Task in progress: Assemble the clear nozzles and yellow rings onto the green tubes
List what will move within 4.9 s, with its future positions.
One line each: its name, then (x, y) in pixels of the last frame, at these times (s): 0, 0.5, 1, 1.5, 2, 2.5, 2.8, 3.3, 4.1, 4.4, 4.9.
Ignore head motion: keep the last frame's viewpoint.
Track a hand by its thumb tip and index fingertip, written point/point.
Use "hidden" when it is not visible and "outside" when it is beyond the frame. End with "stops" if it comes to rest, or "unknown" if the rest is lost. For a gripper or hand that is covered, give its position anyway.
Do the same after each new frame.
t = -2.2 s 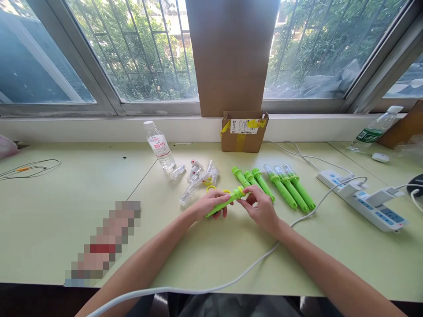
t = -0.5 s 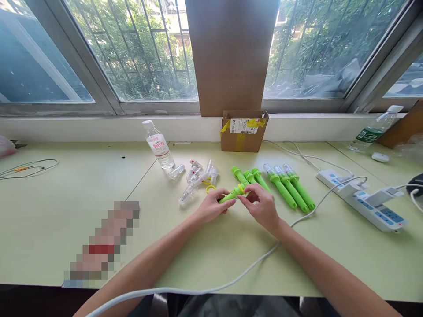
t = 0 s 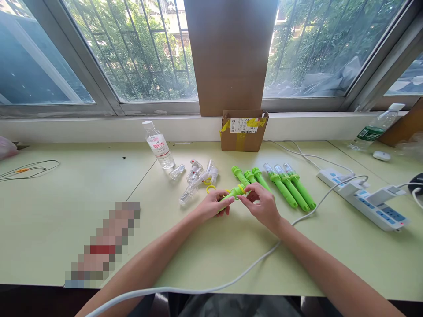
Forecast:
left hand: (235, 198)/(233, 204) (233, 197)/(232, 206) (233, 199)/(227, 197) (235, 200)/(230, 200) (235, 197)/(229, 202) (233, 194)/(228, 203) (232, 193)/(229, 204) (230, 191)/(229, 204) (232, 200)/(229, 195) stops

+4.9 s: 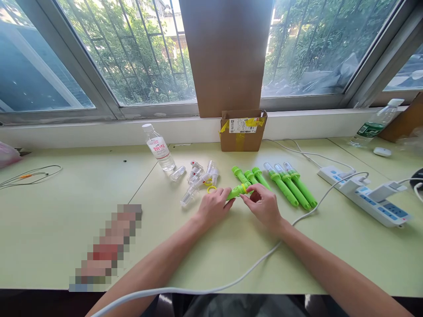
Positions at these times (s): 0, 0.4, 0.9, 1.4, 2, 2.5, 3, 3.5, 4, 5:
left hand: (232, 199)/(229, 194) (231, 200)/(227, 198) (234, 200)/(226, 200) (235, 200)/(227, 201) (235, 200)/(230, 206) (234, 198)/(229, 208) (234, 197)/(230, 208) (236, 201)/(230, 198) (234, 200)/(230, 196) (235, 198)/(232, 198)

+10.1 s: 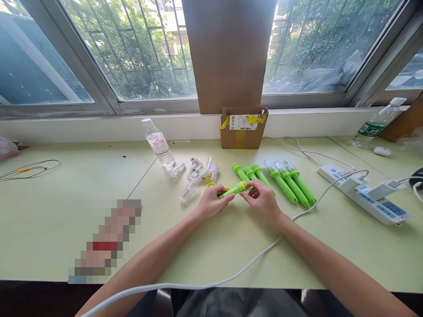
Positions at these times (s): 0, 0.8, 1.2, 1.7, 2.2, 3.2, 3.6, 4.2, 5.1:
left hand: (235, 195)/(230, 199) (229, 188)/(228, 200) (233, 197)/(229, 192) (235, 197)/(229, 196) (234, 198)/(227, 197) (231, 191)/(223, 203) (233, 192)/(228, 200) (234, 198)/(230, 196) (235, 193)/(231, 198)

